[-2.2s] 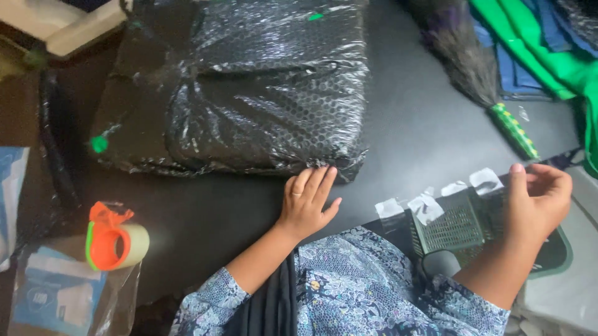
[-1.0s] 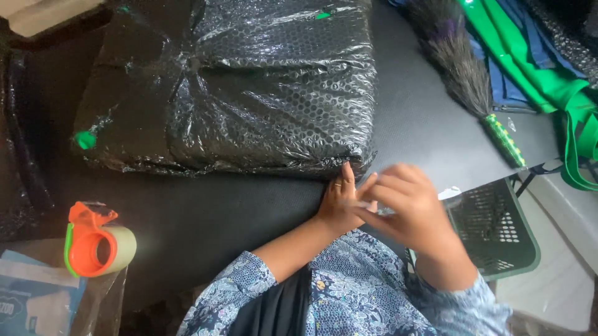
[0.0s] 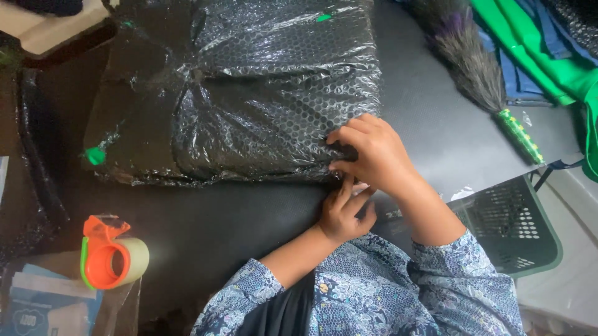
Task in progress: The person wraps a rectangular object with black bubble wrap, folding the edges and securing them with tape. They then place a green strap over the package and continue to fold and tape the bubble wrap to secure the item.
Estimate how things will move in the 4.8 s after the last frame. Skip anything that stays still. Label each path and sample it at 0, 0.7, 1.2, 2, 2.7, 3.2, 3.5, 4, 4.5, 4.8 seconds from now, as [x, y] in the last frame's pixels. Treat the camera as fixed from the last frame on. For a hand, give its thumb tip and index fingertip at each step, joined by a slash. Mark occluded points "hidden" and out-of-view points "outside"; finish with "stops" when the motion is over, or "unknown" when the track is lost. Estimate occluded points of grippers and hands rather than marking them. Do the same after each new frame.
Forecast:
black bubble-wrapped package: [238, 86] [238, 86] [241, 95] [223, 137] [245, 122] [244, 114] [236, 110] [228, 107] [230, 108] [238, 99]
green fabric strap: hidden hidden outside [286, 24] [383, 200] [311, 246] [298, 251] [308, 245] [268, 216] [233, 177]
piece of clear tape: [335, 161] [344, 159] [338, 176] hidden hidden hidden hidden hidden hidden hidden
left hand: [373, 205]/[376, 197] [371, 201]/[352, 170] [352, 217]/[339, 195] [284, 283]/[216, 252] [174, 233]/[124, 229] [216, 224]/[205, 195] [218, 218]/[211, 190] [252, 182]/[252, 171] [189, 151]/[190, 139] [172, 149]/[171, 136]
right hand: [332, 166]/[338, 143] [341, 168]/[339, 144] [363, 165]/[367, 124] [350, 110]/[364, 87] outside/[252, 281] [325, 241]/[320, 208] [335, 206]/[323, 179] [317, 209]/[309, 181] [303, 205]/[294, 199] [259, 120]/[255, 119]

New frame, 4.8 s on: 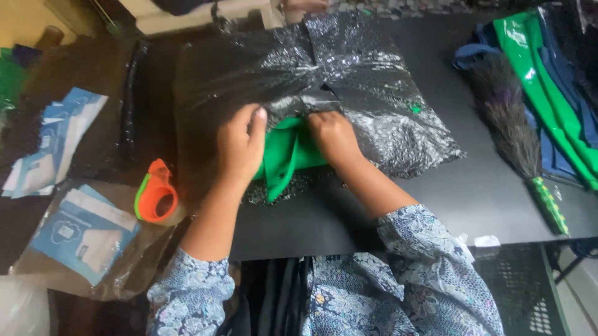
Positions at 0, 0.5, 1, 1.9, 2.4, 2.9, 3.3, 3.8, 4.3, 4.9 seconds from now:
black bubble-wrapped package: [308, 103] [306, 105] [309, 109] [312, 109] [309, 105] [310, 107] [333, 122] [324, 68] [321, 40] [323, 41]
green fabric strap: [282, 163] [328, 148] [354, 154] hidden hidden hidden [380, 143] [420, 63] outside outside
left hand: [262, 115]/[261, 108] [292, 163]/[295, 150] [308, 181]/[313, 167] [303, 180]/[302, 182] [298, 187]/[306, 177] [295, 174]/[293, 171] [278, 149]/[276, 151] [253, 11]/[269, 15] [324, 58]/outside [328, 25]/outside
right hand: [318, 124]/[315, 122] [333, 123]/[344, 110] [356, 125]/[355, 81] [362, 162]/[373, 156] [363, 173]/[350, 158] [363, 153]/[360, 152] [416, 101]/[399, 105] [417, 106]/[413, 33] [398, 31]/outside [393, 28]/outside

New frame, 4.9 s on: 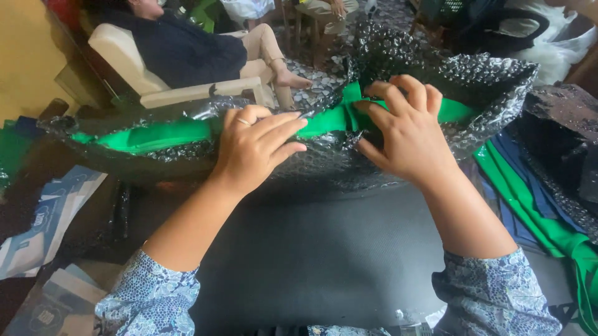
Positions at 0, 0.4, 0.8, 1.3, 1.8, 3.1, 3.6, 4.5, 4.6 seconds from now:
black bubble-wrapped package: [304, 140] [300, 141] [294, 140] [291, 132] [295, 138] [295, 150] [300, 152] [297, 177] [299, 190]
left hand: [305, 142]/[304, 122] [306, 127]/[304, 114] [301, 129]/[306, 96] [301, 110]/[311, 108] [314, 142]/[313, 121] [301, 166]/[297, 143] [293, 142]/[297, 133] [312, 229]/[326, 168] [314, 237]/[331, 182]
right hand: [356, 139]/[361, 107] [357, 134]/[377, 61] [396, 52]/[405, 38] [355, 142]/[351, 126] [332, 153]/[341, 131] [327, 131]/[333, 126] [332, 132]/[332, 123] [337, 151]/[336, 148] [341, 163]/[339, 153]

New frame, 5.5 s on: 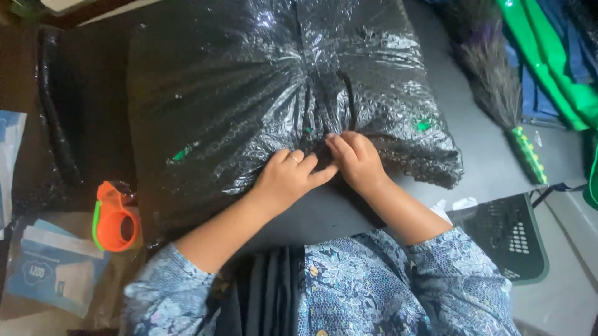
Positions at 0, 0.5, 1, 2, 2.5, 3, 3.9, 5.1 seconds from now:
black bubble-wrapped package: [285, 103] [288, 102] [287, 98] [286, 101] [291, 100] [290, 100] [295, 103] [297, 113]
piece of clear tape: [464, 203] [464, 203] [464, 203] [433, 231] [367, 195] [323, 172] [320, 166] hidden
left hand: [317, 163]/[334, 164] [312, 173]/[329, 167] [309, 174]/[335, 159] [307, 176]/[331, 162] [310, 172]/[322, 158] [310, 175]/[332, 159] [311, 179]/[333, 153] [194, 203]/[166, 177]
right hand: [331, 145]/[333, 134] [337, 140]/[338, 128] [532, 191]/[541, 190] [432, 240]/[436, 241] [318, 171]/[320, 175] [324, 176]/[325, 178] [333, 182]/[324, 164] [334, 179]/[331, 165]

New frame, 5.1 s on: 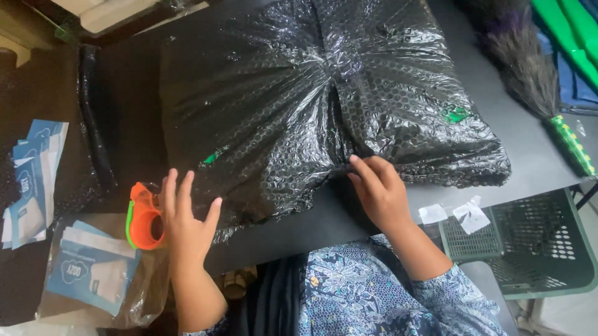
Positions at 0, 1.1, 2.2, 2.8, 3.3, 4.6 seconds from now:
black bubble-wrapped package: [318, 107] [316, 97] [334, 91] [332, 85] [332, 62] [329, 61]
left hand: [220, 198]/[194, 172] [312, 218]/[311, 198] [252, 241]/[235, 227] [240, 222]/[238, 230] [187, 218]/[178, 220] [260, 182]/[263, 174]
right hand: [357, 172]/[353, 158] [344, 172]/[343, 153] [295, 236]/[279, 212] [292, 217]/[282, 205] [280, 174]/[277, 172] [284, 193]/[277, 180]

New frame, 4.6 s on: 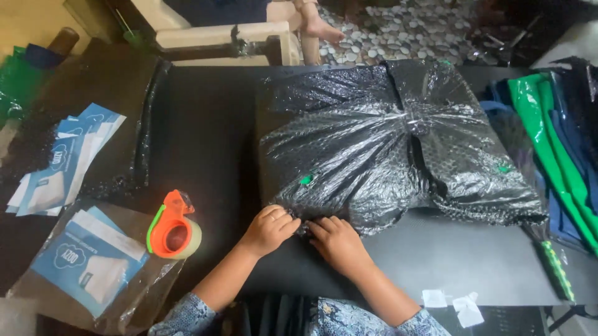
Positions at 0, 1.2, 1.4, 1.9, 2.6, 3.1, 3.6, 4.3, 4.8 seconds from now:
left hand: [299, 224]/[303, 218] [304, 240]/[301, 215] [303, 236]/[300, 215] [293, 220]/[299, 217] [295, 213]/[296, 211] [291, 208]/[290, 210] [290, 211]/[288, 211] [291, 210]/[289, 211] [290, 207]/[286, 206]
right hand: [314, 240]/[312, 226] [320, 239]/[317, 222] [328, 236]/[319, 221] [322, 230]/[318, 223] [315, 205]/[314, 208] [321, 208]/[323, 219] [349, 219]/[349, 211] [356, 202]/[362, 203] [356, 195]/[358, 195]

